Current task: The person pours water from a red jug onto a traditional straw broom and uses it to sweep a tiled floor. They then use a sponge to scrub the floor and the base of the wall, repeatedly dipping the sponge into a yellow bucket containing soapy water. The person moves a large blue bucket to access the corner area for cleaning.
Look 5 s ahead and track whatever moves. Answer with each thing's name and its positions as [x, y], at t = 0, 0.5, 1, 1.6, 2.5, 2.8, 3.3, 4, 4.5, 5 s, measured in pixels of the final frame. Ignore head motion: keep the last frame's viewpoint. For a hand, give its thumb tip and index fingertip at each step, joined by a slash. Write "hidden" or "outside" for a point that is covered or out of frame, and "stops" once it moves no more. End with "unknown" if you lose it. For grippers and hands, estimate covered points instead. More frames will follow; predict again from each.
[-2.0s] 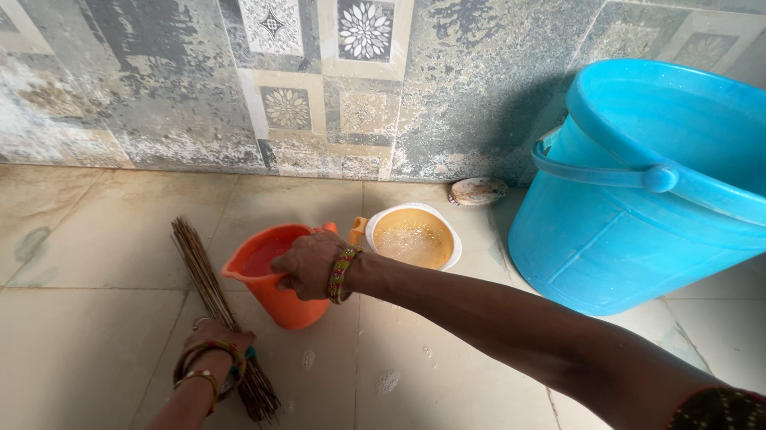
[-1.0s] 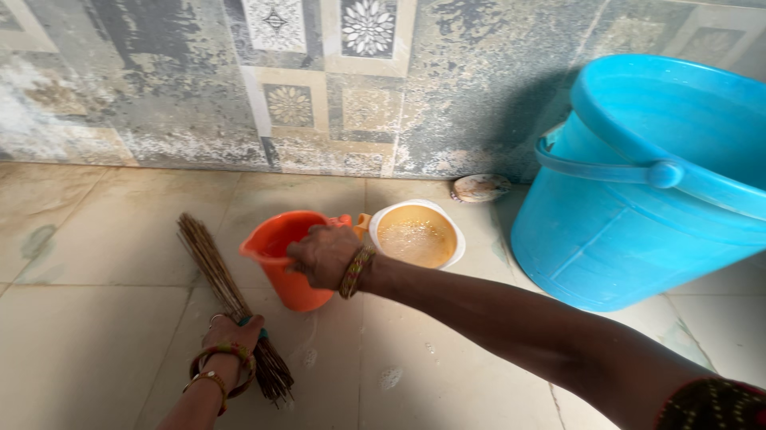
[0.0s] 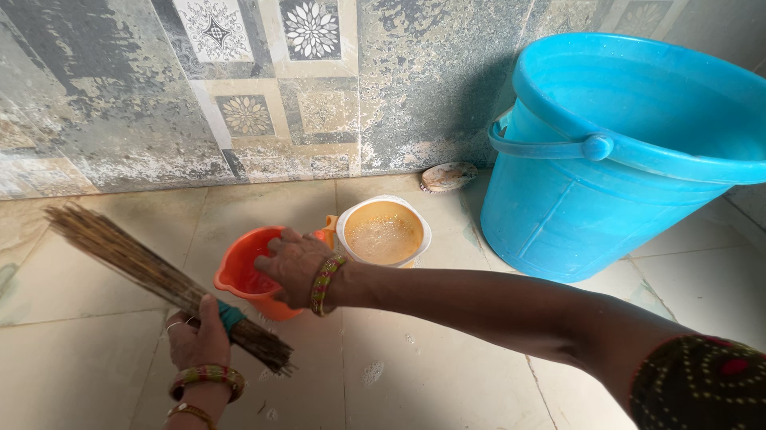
straw broom with teal binding: [170, 287] [200, 215] [338, 164] [455, 167] [598, 277] [625, 321] [690, 383] outside outside outside
left hand: [206, 295]/[182, 315] [216, 256]/[220, 257] [304, 204]/[308, 200] [427, 205]/[428, 185] [555, 252]/[510, 246] [597, 307]/[577, 306] [654, 379]/[619, 359] outside/[685, 412] outside outside
right hand: [278, 299]/[268, 270] [240, 264]/[257, 259] [353, 199]/[368, 208] [458, 206]/[468, 209] [638, 343]/[634, 325] [666, 414]/[665, 387] outside/[707, 409] outside outside outside

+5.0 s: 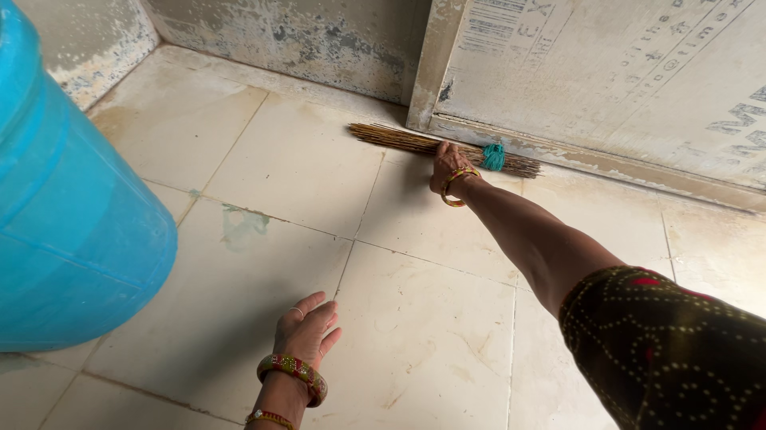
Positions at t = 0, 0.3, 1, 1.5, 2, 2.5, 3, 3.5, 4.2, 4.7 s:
left hand: [332, 304]/[322, 298] [367, 266]/[341, 245] [417, 221]/[387, 191] [422, 209]/[397, 164] [278, 265]/[246, 216] [75, 358]/[21, 314] outside outside outside outside
right hand: [435, 180]/[446, 139] [428, 189]/[447, 140] [419, 207]/[452, 137] [416, 204]/[450, 133] [365, 223]/[356, 201] [129, 343]/[128, 335] outside outside outside outside

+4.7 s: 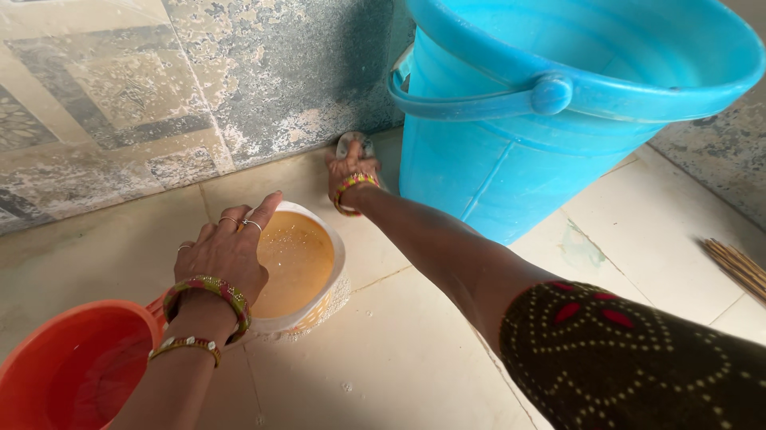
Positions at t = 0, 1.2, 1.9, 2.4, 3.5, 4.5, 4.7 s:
yellow mug with white rim: [287, 270] [419, 287] [554, 301] [631, 250] [652, 218] stops
oval scrubber: [354, 150] [434, 267] [616, 298] hidden hidden outside outside
large blue bucket: [551, 107] [551, 107] [551, 107] [551, 107] [551, 107] [469, 82] [465, 83]
left hand: [242, 266]/[272, 195] [384, 259]/[366, 245] [526, 289]/[496, 260] [610, 250]/[579, 227] [571, 179]/[532, 191] [737, 101]/[688, 130] [691, 115]/[645, 144]
right hand: [337, 189]/[336, 157] [385, 254]/[411, 231] [601, 276]/[595, 271] [652, 273]/[649, 273] [612, 214]/[611, 220] [696, 32]/[654, 55] [693, 63]/[653, 72]

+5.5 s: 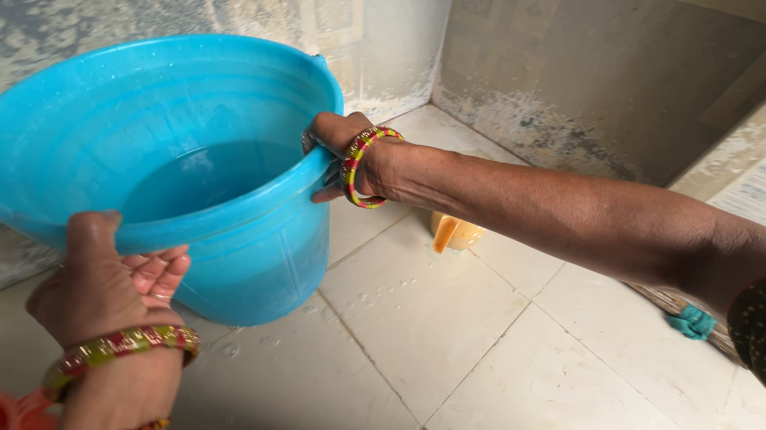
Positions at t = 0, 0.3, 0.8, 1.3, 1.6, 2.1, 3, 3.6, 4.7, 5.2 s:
yellow mug with white rim: [456, 228] [456, 228] [456, 228] [456, 228] [456, 228] [456, 228] [456, 228] [456, 228] [488, 191] [436, 148]
oval scrubber: [475, 208] [475, 208] [475, 208] [475, 208] [475, 208] [475, 208] [475, 208] [475, 208] hidden [468, 101]
large blue bucket: [186, 179] [119, 195] [21, 221] outside outside outside outside outside hidden hidden
left hand: [109, 209]/[121, 250] outside/[11, 292] outside outside outside outside [284, 109]/[252, 86] [400, 122]/[381, 98] [443, 191]/[437, 192] [398, 147]/[389, 154]
right hand: [307, 144]/[321, 148] [211, 163]/[228, 166] [72, 201]/[115, 214] [5, 223]/[60, 225] outside/[6, 224] outside/[35, 218] [317, 128]/[327, 138] [415, 123]/[418, 134] [450, 220]/[458, 216] [445, 118]/[459, 119]

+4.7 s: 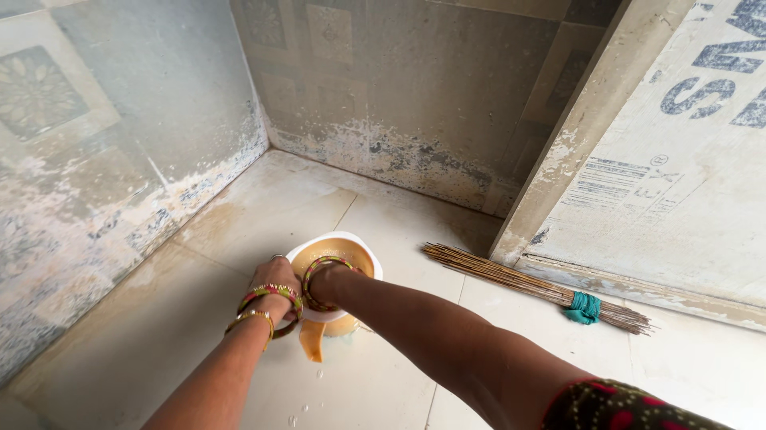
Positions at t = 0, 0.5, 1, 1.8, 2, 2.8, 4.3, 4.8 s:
yellow mug with white rim: [333, 284] [249, 249] [244, 237] [254, 214] [267, 204] [251, 204] [265, 185] [229, 203]
oval scrubber: hidden [258, 186] [321, 233] [329, 207] [322, 182] [321, 203] [337, 174] [300, 221]
left hand: [292, 283]/[289, 284] [215, 248]/[210, 257] [218, 235]/[207, 232] [226, 212]/[222, 195] [233, 213]/[226, 195] [228, 208]/[233, 196] [239, 208]/[221, 206] [203, 221]/[188, 221]
right hand: [312, 320]/[325, 301] [247, 205]/[273, 190] [321, 256]/[322, 229] [329, 228]/[324, 204] [321, 203]/[317, 183] [317, 231]/[313, 204] [339, 193]/[336, 177] [305, 242]/[298, 227]

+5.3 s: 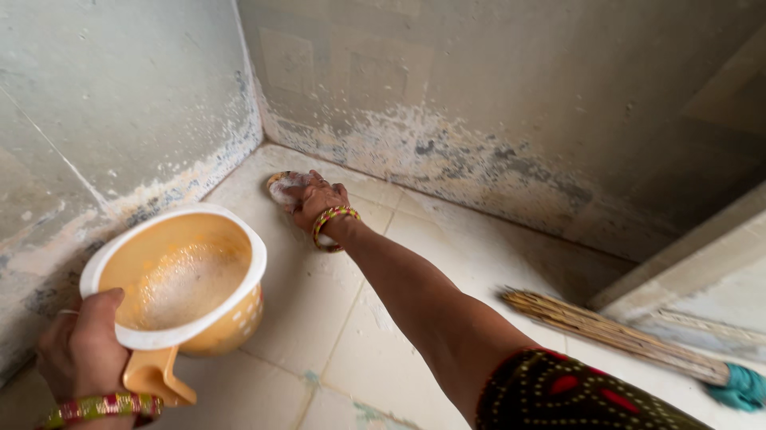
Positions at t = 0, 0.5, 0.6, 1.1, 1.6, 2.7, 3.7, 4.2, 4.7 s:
yellow mug with white rim: [182, 284] [192, 286] [185, 278] [204, 273] [209, 261] [220, 223] [248, 245] [226, 281] [239, 300]
oval scrubber: [288, 190] [312, 233] [321, 240] [312, 192] [300, 205] [268, 155] [250, 170] [221, 198] [267, 172]
left hand: [109, 289]/[113, 302] [196, 347]/[155, 308] [206, 345]/[165, 301] [248, 314]/[208, 290] [249, 300]/[205, 281] [227, 290]/[185, 272] [195, 317]/[197, 282] [184, 307]/[182, 294] [182, 303]/[176, 291]
right hand: [291, 207]/[285, 191] [318, 259]/[308, 235] [325, 266]/[315, 244] [311, 212]/[304, 195] [304, 228]/[294, 206] [260, 191]/[270, 161] [254, 219]/[252, 185] [246, 242]/[228, 207] [259, 192]/[261, 167]

